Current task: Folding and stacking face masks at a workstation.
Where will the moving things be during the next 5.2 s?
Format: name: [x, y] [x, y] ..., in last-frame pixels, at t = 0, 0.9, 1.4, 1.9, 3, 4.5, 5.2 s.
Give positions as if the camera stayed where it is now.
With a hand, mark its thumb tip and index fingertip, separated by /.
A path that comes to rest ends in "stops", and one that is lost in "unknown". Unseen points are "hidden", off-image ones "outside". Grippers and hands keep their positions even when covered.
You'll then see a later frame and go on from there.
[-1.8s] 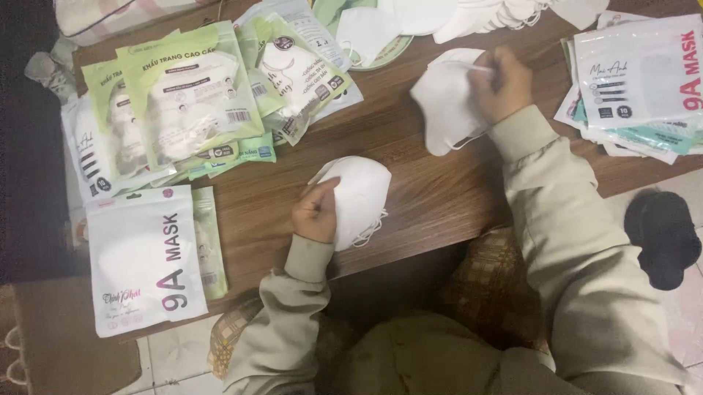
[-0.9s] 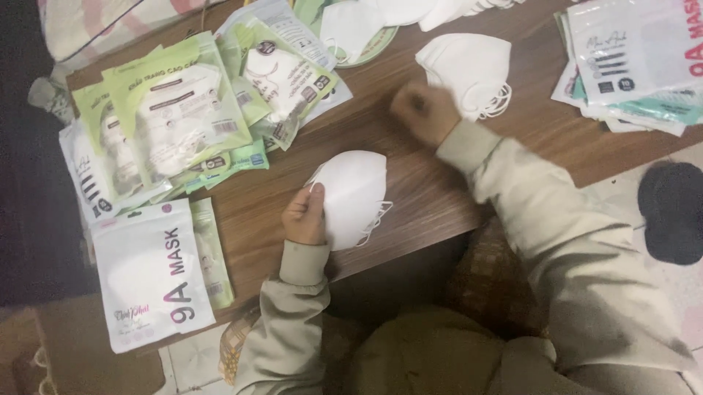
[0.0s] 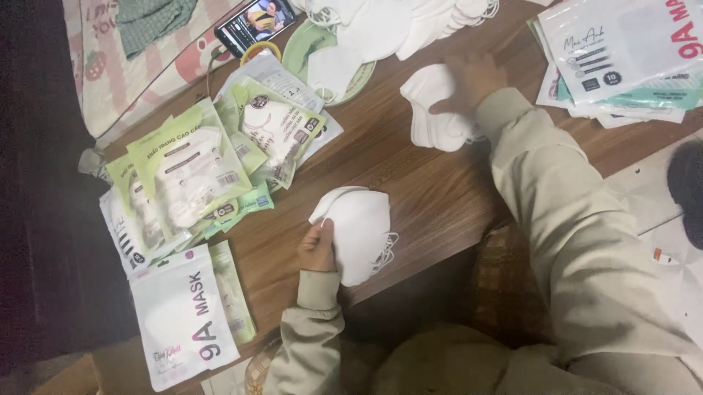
stack of folded white masks: [356, 232] [354, 231] [347, 228] [339, 229] [349, 234] [348, 234] [343, 233]
pile of flat white masks: [439, 108] [425, 148] [357, 166] stops
white face mask: hidden [437, 138] [399, 213] [365, 231] [355, 232] hidden hidden
white face mask: hidden hidden hidden [418, 144] [416, 153] [362, 226] [363, 245]
left hand: [329, 221]/[333, 217] [326, 218]/[329, 216] [317, 221]/[319, 216] [330, 226]/[333, 217] [318, 228]/[327, 231] [328, 227]/[333, 223] [344, 231]/[346, 224]
right hand: [430, 112]/[443, 60] [434, 118]/[440, 99] [380, 181]/[380, 171] [353, 205]/[353, 197] [432, 138]/[431, 125] [356, 209]/[359, 199] [355, 229]/[350, 219]

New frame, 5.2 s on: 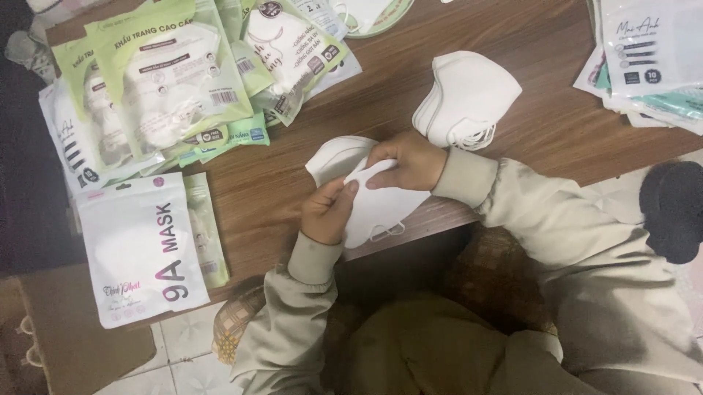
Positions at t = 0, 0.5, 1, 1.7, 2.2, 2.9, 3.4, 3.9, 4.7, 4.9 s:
pile of flat white masks: [468, 98] [468, 98] [454, 107] [454, 111] [454, 111] [454, 111] [454, 111] [449, 107] [446, 115] [446, 116]
white face mask: [382, 200] [368, 187] [369, 189] [363, 188] hidden hidden hidden hidden hidden hidden
white face mask: [473, 95] [473, 95] [456, 105] [432, 114] [414, 133] [377, 201] [367, 191] stops
left hand: [357, 182]/[358, 174] [331, 175]/[339, 170] [334, 176]/[337, 166] [330, 174]/[333, 166] [329, 174]/[331, 165] [347, 178]/[348, 173] [339, 178]/[336, 164] [339, 180]/[342, 168] stops
right hand: [368, 182]/[363, 170] [455, 98]/[474, 73] [451, 105]/[472, 68] [434, 87]/[440, 80] [416, 97]/[421, 94] [364, 170]/[359, 162] [439, 91]/[447, 69] [450, 101]/[466, 56] [446, 109]/[466, 71] [446, 109]/[469, 76]

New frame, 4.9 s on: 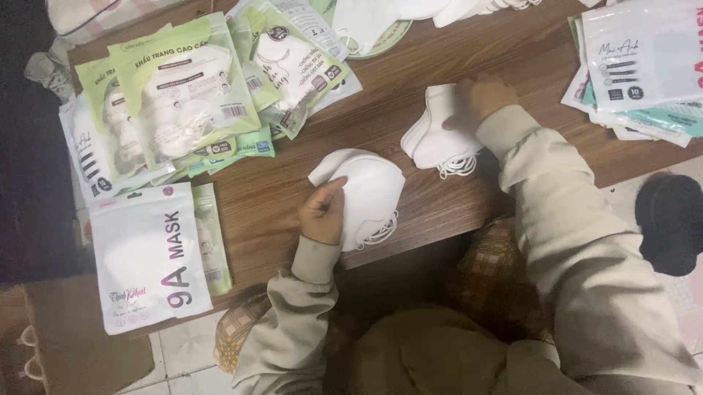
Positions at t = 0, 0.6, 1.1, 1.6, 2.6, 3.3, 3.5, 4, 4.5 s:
white face mask: [446, 128] [444, 132] [444, 132] [411, 159] [366, 195] [369, 197] [368, 197] [368, 197] hidden
white face mask: hidden hidden hidden hidden [442, 134] [443, 139] [442, 139] [440, 140] [400, 187]
right hand: [443, 125]/[464, 94] [442, 131]/[458, 91] [449, 118]/[452, 102] [404, 136]/[406, 129] [440, 124]/[452, 93] [434, 131]/[451, 99] [440, 119]/[451, 100] [442, 99]/[441, 92] [393, 144]/[391, 136]

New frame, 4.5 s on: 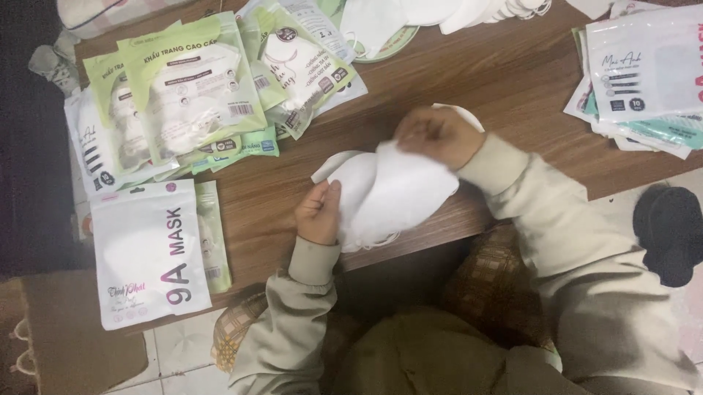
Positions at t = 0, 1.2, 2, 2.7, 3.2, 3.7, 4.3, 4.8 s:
pile of flat white masks: [453, 132] [453, 132] [433, 130] [426, 133] stops
white face mask: [402, 189] [374, 199] [372, 198] hidden hidden hidden hidden hidden
white face mask: hidden [441, 145] [431, 116] [388, 208] [378, 204] [376, 204] [371, 201] hidden
white face mask: hidden hidden hidden [429, 128] [429, 128] [429, 128] [418, 109] [393, 204]
left hand: [332, 184]/[335, 178] [341, 186]/[346, 179] [337, 185]/[342, 178] [352, 190]/[356, 183] [342, 187]/[345, 181] [337, 185]/[342, 181] [336, 185]/[340, 179] [348, 188]/[352, 182]
right hand: [396, 147]/[394, 138] [441, 131]/[454, 104] [455, 78]/[455, 71] [378, 171]/[376, 162] [408, 124]/[408, 123] [439, 126]/[451, 92] [439, 86]/[445, 82] [379, 181]/[378, 168]

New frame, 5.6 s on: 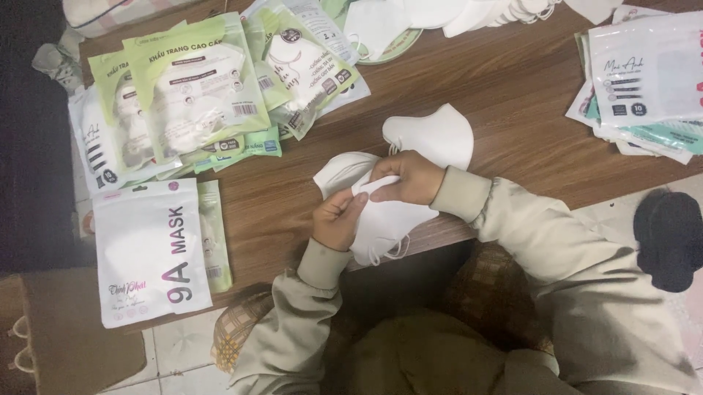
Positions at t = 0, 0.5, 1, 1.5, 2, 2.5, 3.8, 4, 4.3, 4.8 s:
pile of flat white masks: [433, 135] [433, 135] [433, 135] [422, 146] [416, 136] [413, 133] hidden hidden hidden hidden
white face mask: [389, 214] [379, 204] [376, 202] [375, 201] [375, 202] [377, 202] hidden hidden hidden hidden
white face mask: [433, 135] [433, 135] [433, 135] [423, 145] [417, 134] [413, 130] [389, 210] [384, 217] [384, 221] [378, 216]
left hand: [367, 194]/[366, 186] [348, 188]/[350, 182] [346, 185]/[345, 173] [348, 193]/[332, 168] [347, 195]/[345, 174] [347, 190]/[356, 173] [337, 186]/[346, 184] [349, 189]/[354, 182] [353, 194]/[359, 185] [347, 190]/[352, 183]
right hand: [371, 196]/[369, 185] [384, 149]/[388, 143] [434, 135]/[449, 104] [437, 130]/[444, 99] [434, 106]/[433, 99] [427, 105]/[425, 91] [377, 172]/[372, 161] [367, 180]/[362, 170] [366, 185]/[358, 174] [364, 178]/[358, 168]

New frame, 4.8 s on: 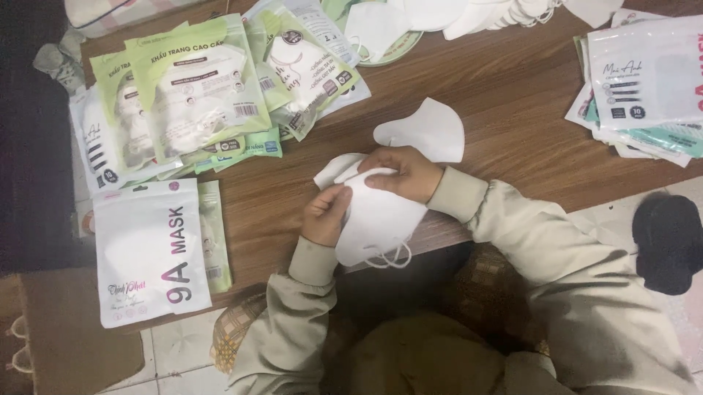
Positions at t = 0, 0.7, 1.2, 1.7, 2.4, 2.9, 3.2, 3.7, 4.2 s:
white face mask: [379, 217] [367, 208] [374, 187] [368, 207] [337, 189] [340, 189] [340, 190] [318, 179] hidden
white face mask: [426, 131] [426, 131] [426, 131] [426, 131] [421, 133] [418, 136] [419, 135] [422, 94] [377, 205]
left hand: [348, 192]/[352, 185] [337, 186]/[342, 181] [338, 180]/[344, 179] [336, 181]/[334, 173] [295, 177]/[305, 171] [298, 184]/[306, 178] [297, 182]/[306, 178] [289, 180]/[291, 171] [335, 193]/[339, 181]
right hand: [365, 180]/[359, 170] [370, 174]/[366, 170] [385, 144]/[383, 137] [374, 162]/[371, 159] [432, 119]/[447, 96] [433, 126]/[441, 106] [433, 127]/[447, 105] [430, 91]/[436, 85] [369, 182]/[370, 171]

